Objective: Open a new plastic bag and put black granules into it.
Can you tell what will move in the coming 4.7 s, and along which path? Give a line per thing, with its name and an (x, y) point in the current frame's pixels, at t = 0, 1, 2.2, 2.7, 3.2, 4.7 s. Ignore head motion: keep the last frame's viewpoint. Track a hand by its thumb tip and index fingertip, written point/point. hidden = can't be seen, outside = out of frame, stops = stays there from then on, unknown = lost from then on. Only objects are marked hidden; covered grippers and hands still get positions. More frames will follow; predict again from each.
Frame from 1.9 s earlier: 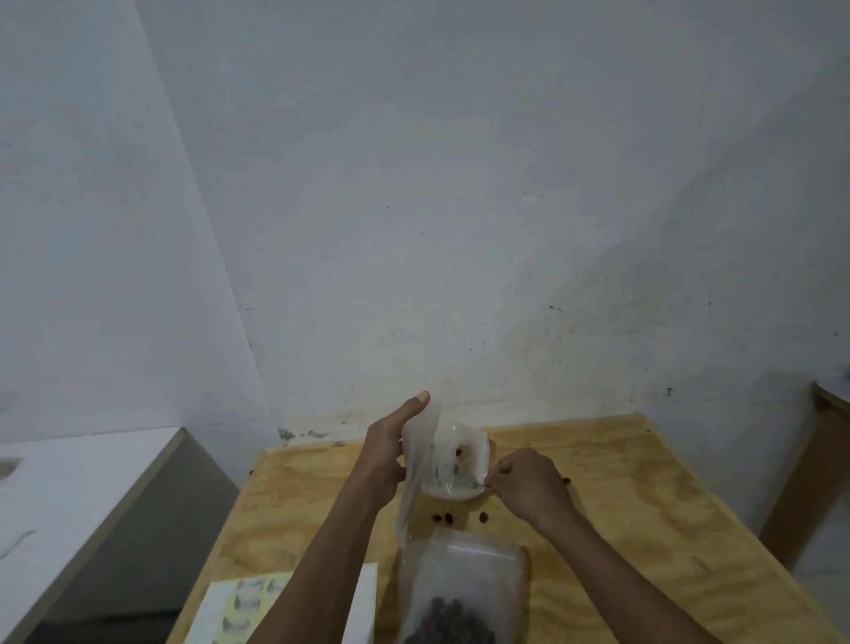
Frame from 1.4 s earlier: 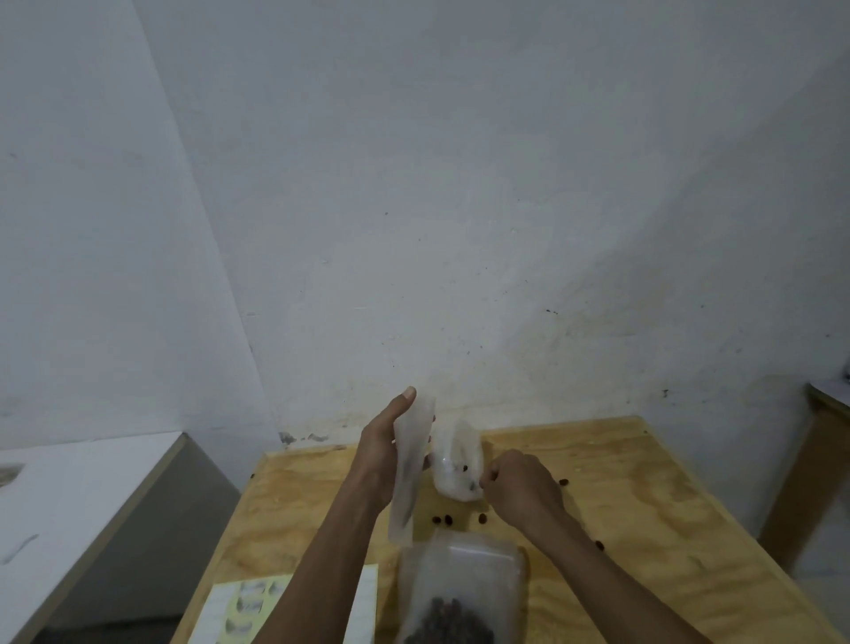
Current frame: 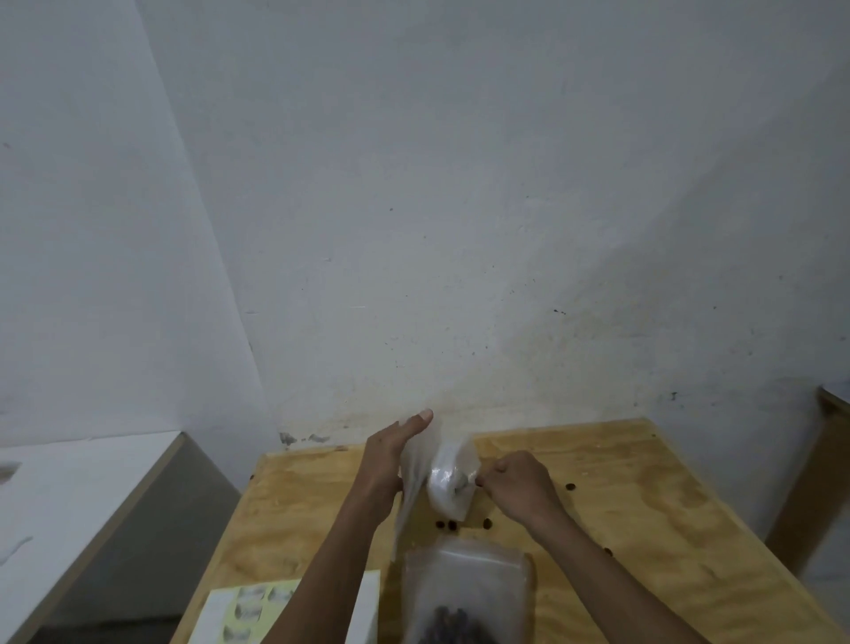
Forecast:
metal spoon: (471, 479) (470, 486) (455, 455) (460, 478) (470, 481) (492, 465)
crumpled clear plastic supply bag: (453, 479) (431, 483) (431, 483) (439, 462) (449, 467) (445, 494)
frosted zip pouch of black granules: (414, 483) (395, 521) (371, 506) (406, 488) (398, 493) (405, 533)
left hand: (437, 415)/(441, 422) (449, 450)/(443, 426) (401, 432)/(399, 426) (425, 415)/(429, 421) (400, 417)/(418, 422) (461, 468)/(415, 410)
right hand: (485, 484)/(499, 491) (494, 485)/(498, 496) (488, 466)/(467, 461) (479, 479)/(472, 488) (480, 481)/(479, 490) (519, 469)/(525, 465)

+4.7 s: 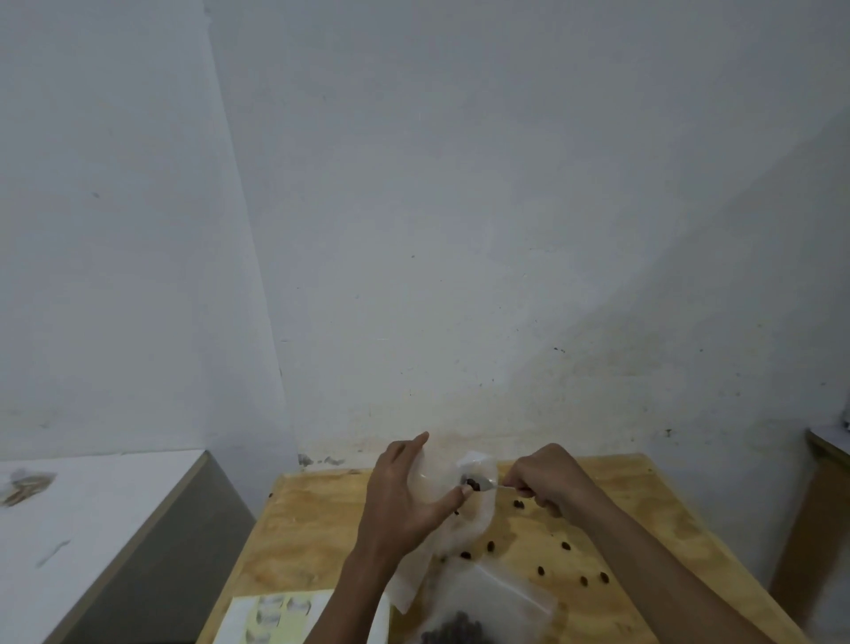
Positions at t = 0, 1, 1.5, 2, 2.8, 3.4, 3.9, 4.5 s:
metal spoon: (497, 486) (472, 469) (479, 498) (482, 508) (484, 492) (486, 502) (488, 510) (487, 512)
crumpled clear plastic supply bag: (467, 505) (467, 505) (461, 476) (469, 470) (463, 481) (471, 505) (478, 484) (463, 496)
frosted zip pouch of black granules: (417, 544) (397, 527) (415, 505) (424, 495) (417, 509) (440, 547) (450, 501) (412, 510)
left hand: (469, 486)/(428, 433) (422, 457)/(396, 438) (426, 435)/(437, 446) (402, 419)/(432, 433) (426, 440)/(439, 448) (485, 473)/(464, 456) (471, 442)/(468, 444) (430, 452)/(435, 454)
right hand: (521, 491)/(527, 487) (500, 470)/(490, 481) (496, 511)/(481, 517) (487, 505)/(489, 519) (514, 498)/(508, 509) (498, 516)/(485, 525) (499, 517)/(488, 527) (504, 503)/(507, 516)

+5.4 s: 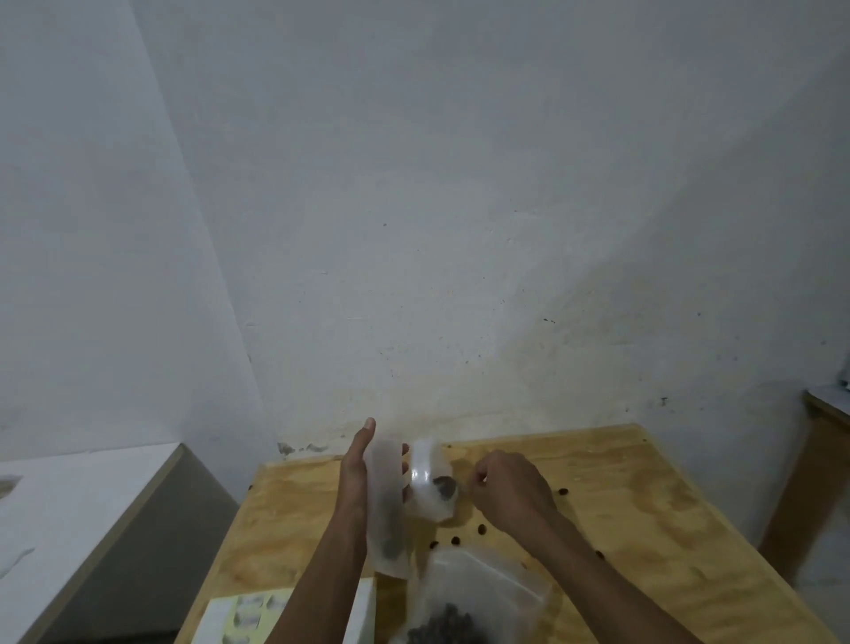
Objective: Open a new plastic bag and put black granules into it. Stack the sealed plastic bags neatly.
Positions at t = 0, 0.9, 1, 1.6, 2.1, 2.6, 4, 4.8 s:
metal spoon: (458, 487) hidden hidden (460, 473) (501, 486) (500, 481) (536, 543) (536, 543)
crumpled clear plastic supply bag: (432, 481) (446, 473) (446, 471) (418, 503) stops
frosted zip pouch of black granules: (388, 507) (401, 503) (401, 499) (406, 516) (395, 526) (390, 519) (446, 531) (431, 556)
left hand: (374, 424)/(407, 447) (403, 425)/(418, 434) (412, 426)/(415, 430) (435, 438)/(414, 403) (426, 437)/(409, 414) (406, 439)/(397, 426) (415, 444)/(422, 426) (394, 468)/(402, 441)
right hand: (485, 479)/(483, 498) (488, 539)/(474, 517) (497, 548)/(482, 517) (484, 467)/(466, 462) (525, 485)/(515, 489) (514, 478)/(507, 477) (464, 438)/(467, 423) (464, 460)/(445, 433)

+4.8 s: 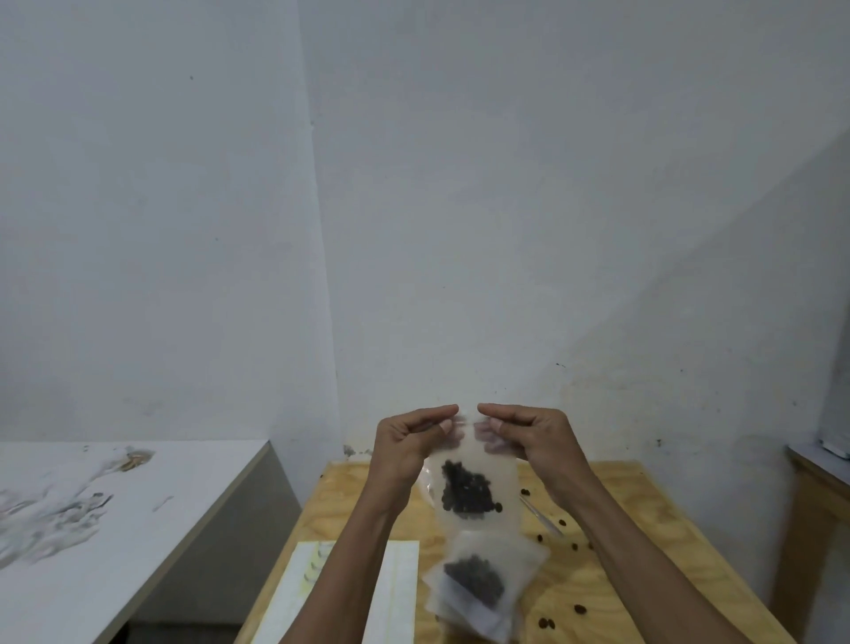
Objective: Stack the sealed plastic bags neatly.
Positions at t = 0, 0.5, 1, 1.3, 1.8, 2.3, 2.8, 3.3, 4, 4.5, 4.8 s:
frosted zip pouch of black granules: (469, 478) (468, 487) (435, 466) (423, 487) (426, 490) (426, 481) (439, 473) (446, 482) (405, 486) (350, 488) (350, 496)
small white label sticker: hidden hidden hidden hidden hidden (389, 455) (427, 443) (413, 444) (396, 445) (348, 461) (349, 474)
left hand: (450, 425)/(455, 409) (452, 436)/(452, 428) (351, 447)/(358, 449) (313, 533)/(312, 523) (314, 529)/(311, 519) (379, 452)/(363, 429) (422, 441)/(394, 421) (437, 434)/(437, 420) (388, 448)/(380, 427) (336, 477)/(332, 470) (335, 486)/(332, 479)
right hand: (491, 424)/(481, 408) (470, 431)/(465, 422) (446, 418)/(440, 403) (435, 435)/(429, 423) (436, 446)/(430, 433) (440, 437)/(437, 424) (435, 441)/(443, 409) (444, 434)/(444, 425) (421, 470)/(414, 447) (358, 488)/(363, 466) (355, 492)/(362, 478)

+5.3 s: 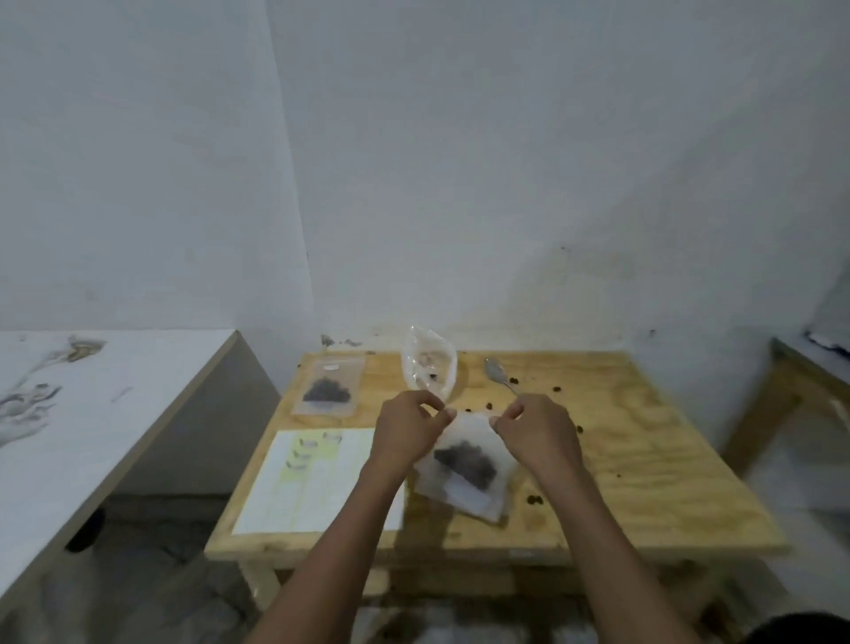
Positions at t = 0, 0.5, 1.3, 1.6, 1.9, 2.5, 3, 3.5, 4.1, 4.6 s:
frosted zip pouch of black granules: (467, 458) (483, 456) (372, 351) (357, 359) (360, 368) (382, 371) (397, 376) (361, 382) (329, 376) (326, 384)
small white label sticker: hidden hidden hidden hidden hidden (371, 352) (363, 357) (356, 362) (332, 364) hidden
left hand: (455, 409)/(444, 409) (465, 442)/(458, 425) (300, 408)/(294, 395) (303, 442)/(291, 422) (298, 432)/(291, 414) (367, 353)/(344, 332) (382, 353)/(384, 331) (342, 365)/(334, 335) (324, 373)/(319, 364) (349, 362)/(350, 358)
right hand: (498, 416)/(504, 428) (508, 452)/(512, 435) (379, 330)/(374, 314) (365, 337)/(361, 323) (372, 348)/(366, 332) (377, 347)/(378, 336) (397, 346)/(394, 332) (380, 373)/(375, 347) (333, 382)/(349, 361) (366, 357)/(375, 350)

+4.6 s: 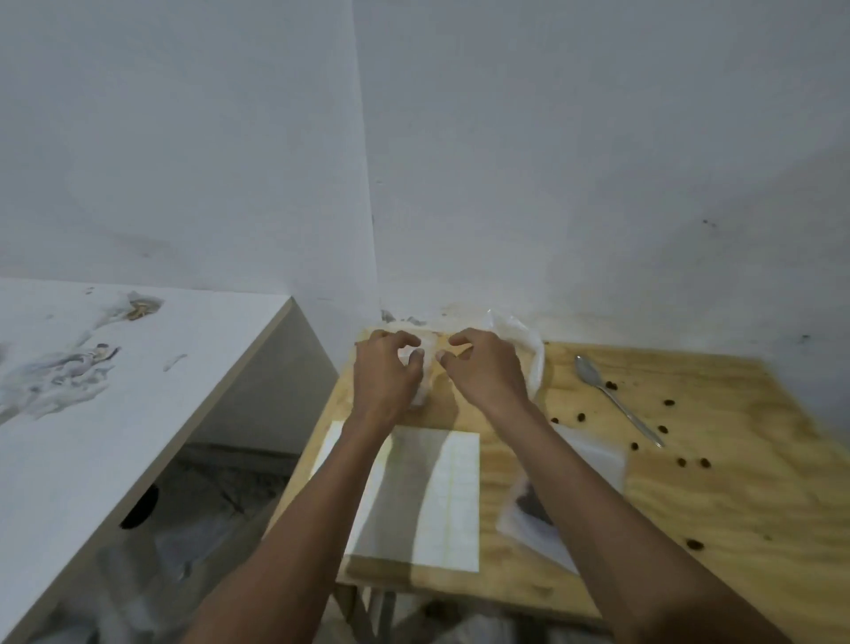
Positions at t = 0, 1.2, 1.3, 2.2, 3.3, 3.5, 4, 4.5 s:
frosted zip pouch of black granules: (551, 498) (563, 440) (541, 425) (460, 425) (518, 417) (520, 428) (475, 421) (398, 358)
left hand: (417, 352)/(417, 345) (538, 444)/(534, 407) (501, 421)/(497, 388) (361, 451)/(337, 422) (495, 379)/(482, 353) (493, 385)/(500, 356) (453, 394)/(451, 358) (382, 353)/(371, 330)
right hand: (439, 349)/(449, 340) (583, 419)/(588, 399) (564, 403)/(564, 378) (476, 392)/(472, 378) (516, 377)/(520, 360) (513, 376)/(515, 360) (476, 384)/(469, 357) (402, 366)/(416, 335)

